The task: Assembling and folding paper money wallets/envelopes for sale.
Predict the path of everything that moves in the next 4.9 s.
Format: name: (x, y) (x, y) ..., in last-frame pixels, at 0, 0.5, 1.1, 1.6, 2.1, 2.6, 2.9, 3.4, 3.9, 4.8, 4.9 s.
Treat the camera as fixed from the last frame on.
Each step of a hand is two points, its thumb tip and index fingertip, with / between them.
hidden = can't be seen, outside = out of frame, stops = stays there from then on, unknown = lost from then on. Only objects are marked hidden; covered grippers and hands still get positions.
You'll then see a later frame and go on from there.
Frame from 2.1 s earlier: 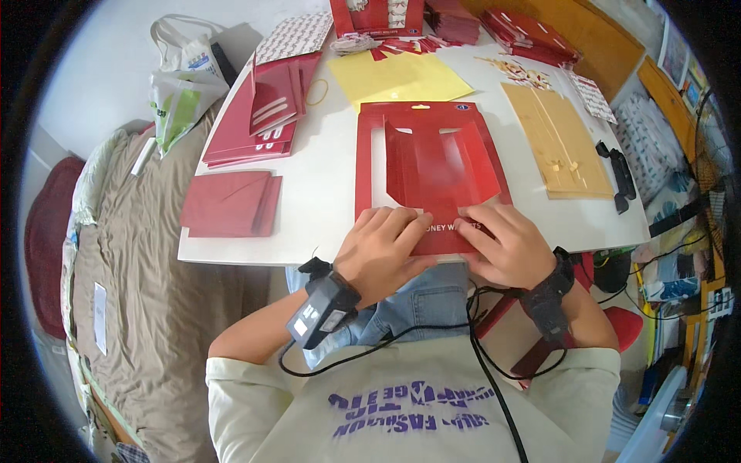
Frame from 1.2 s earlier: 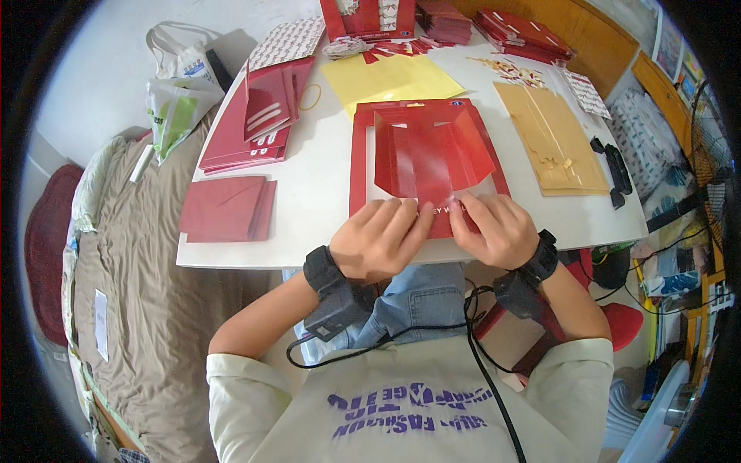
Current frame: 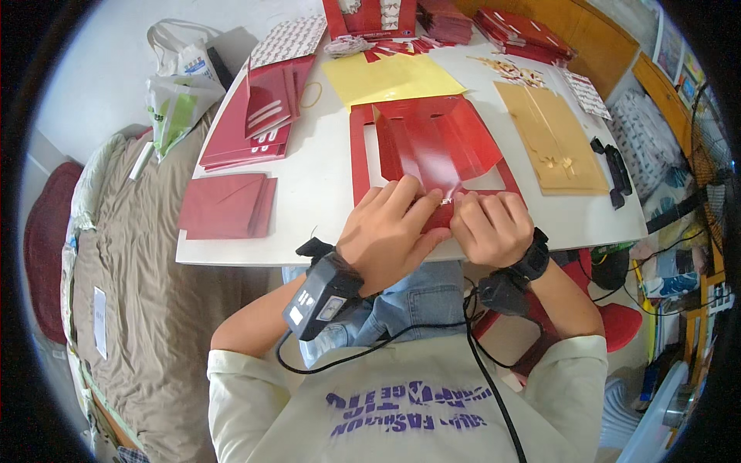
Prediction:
red cardboard money wallet package: (428, 157) (427, 158) (429, 157) (436, 162) (438, 160) (439, 160) (442, 160) (443, 159) (440, 158) (429, 155) (428, 155)
left hand: (431, 232)/(433, 194) (430, 227)/(433, 201) (415, 235)/(419, 202) (416, 232)/(422, 214) (394, 236)/(403, 203) (390, 232)/(401, 206) (393, 224)/(404, 207) (388, 226)/(402, 208) (383, 227)/(394, 206) (414, 226)/(422, 207) (418, 228)/(427, 207)
right hand: (459, 207)/(471, 211) (461, 213)/(463, 208) (458, 226)/(453, 206) (443, 225)/(439, 217) (446, 222)/(443, 213) (430, 222)/(423, 210) (431, 223)/(423, 211) (420, 228)/(418, 220) (440, 222)/(439, 207) (450, 222)/(448, 206) (450, 222)/(448, 206)

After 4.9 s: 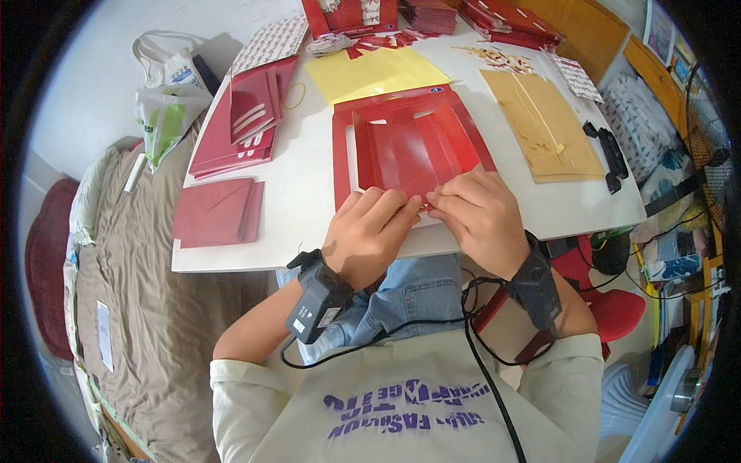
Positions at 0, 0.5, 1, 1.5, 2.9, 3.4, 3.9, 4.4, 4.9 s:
red cardboard money wallet package: (411, 149) (406, 151) (400, 152) (394, 154) stops
left hand: (406, 223)/(414, 202) (406, 220)/(414, 198) (422, 222)/(426, 202) (425, 223)/(434, 199) (452, 220)/(455, 189) (451, 219)/(454, 191) (446, 228)/(453, 197) (445, 230)/(453, 200) (444, 222)/(452, 197)
right hand: (438, 216)/(435, 200) (450, 219)/(448, 197) (442, 219)/(441, 203) (448, 218)/(447, 205) (468, 218)/(464, 195) (468, 217)/(468, 193) (465, 224)/(467, 204) (472, 221)/(468, 210) (463, 224)/(467, 208)

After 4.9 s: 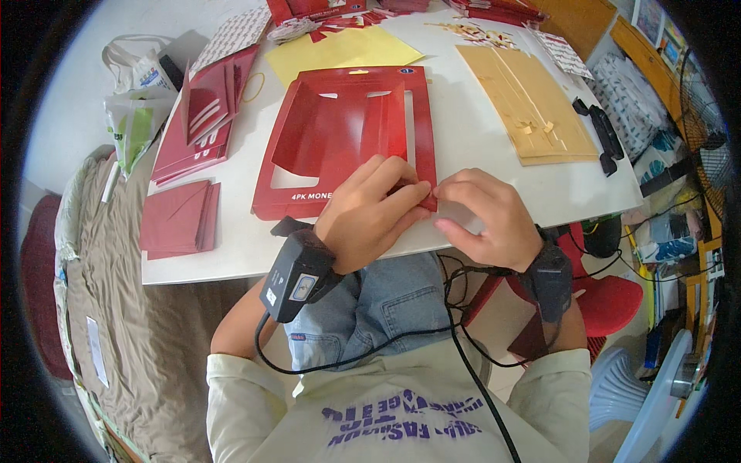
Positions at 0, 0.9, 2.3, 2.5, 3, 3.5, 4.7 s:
red cardboard money wallet package: (351, 138) (348, 138) (372, 132) (372, 131) (386, 129) (396, 128) (398, 129)
left hand: (418, 215)/(425, 187) (414, 205)/(424, 189) (370, 208)/(382, 180) (360, 211)/(371, 181) (345, 212)/(347, 187) (358, 219)/(362, 199) (364, 229)/(382, 182)
right hand: (441, 217)/(444, 199) (441, 210)/(443, 201) (449, 200)/(445, 193) (441, 204)/(439, 192) (441, 197)/(434, 186) (408, 207)/(408, 195) (481, 193)/(468, 175)

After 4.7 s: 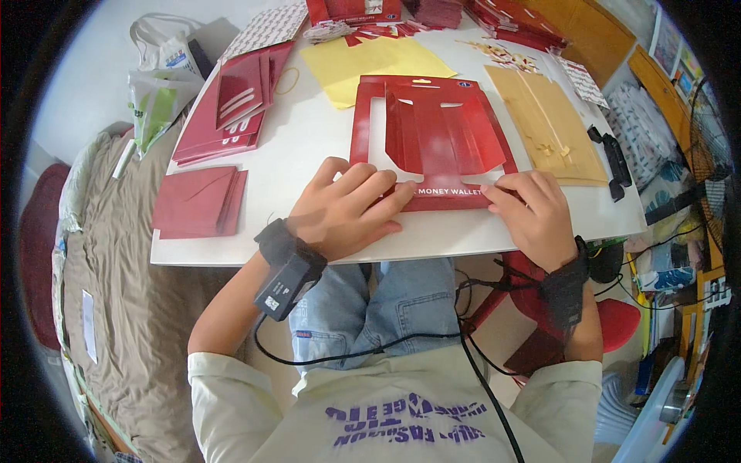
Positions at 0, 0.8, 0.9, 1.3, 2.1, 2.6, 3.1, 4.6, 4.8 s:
left hand: (387, 230)/(411, 187) (391, 215)/(415, 189) (397, 214)/(420, 188) (404, 214)/(426, 190) (419, 221)/(425, 219) (427, 226)/(437, 189) (431, 230)/(439, 193) (400, 217)/(410, 186) (394, 211)/(403, 195)
right hand: (499, 207)/(490, 189) (478, 214)/(470, 198) (477, 213)/(469, 200) (452, 217)/(452, 185) (462, 224)/(463, 198) (462, 228)/(467, 204) (466, 227)/(472, 217) (453, 216)/(457, 209) (439, 214)/(442, 207)

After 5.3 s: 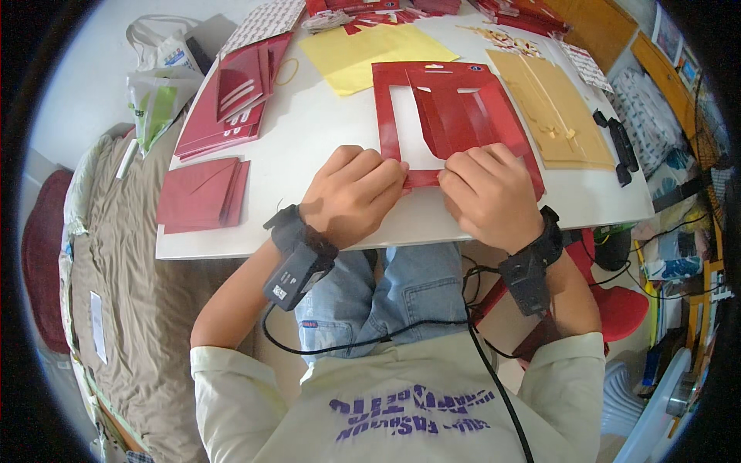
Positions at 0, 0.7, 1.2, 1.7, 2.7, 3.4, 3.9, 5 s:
red cardboard money wallet package: (450, 125) (442, 120) (441, 122) (443, 123) (429, 118) (417, 122) (410, 122) (404, 118)
left hand: (392, 195)/(401, 175) (381, 201)/(397, 179) (406, 204)/(421, 178) (410, 202)/(425, 180) (439, 187)/(448, 169) (433, 188)/(435, 177) (432, 198)/(442, 184) (445, 194)/(453, 181)
right hand: (450, 195)/(452, 190) (449, 188)/(450, 178) (446, 190)/(448, 176) (475, 191)/(474, 179) (472, 186)/(470, 173) (475, 184)/(476, 167) (471, 191)/(472, 173) (479, 188)/(480, 181)

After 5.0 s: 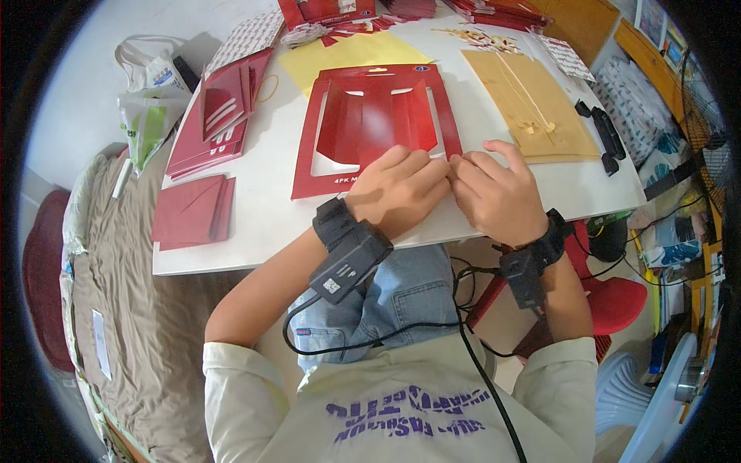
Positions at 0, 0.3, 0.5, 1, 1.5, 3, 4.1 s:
red cardboard money wallet package: (379, 125) (382, 125) (381, 124) (392, 127) (402, 126) (429, 131) (440, 131)
left hand: (424, 197)/(431, 184) (409, 196)/(418, 180) (419, 195)/(427, 179) (414, 196)/(422, 183) (399, 202)/(403, 188) (369, 202)/(381, 182) (378, 202)/(389, 190)
right hand: (457, 188)/(459, 181) (456, 188)/(459, 182) (444, 188)/(451, 185) (450, 191)/(456, 189) (456, 195)/(462, 193) (431, 201)/(437, 199) (412, 199)/(415, 195)

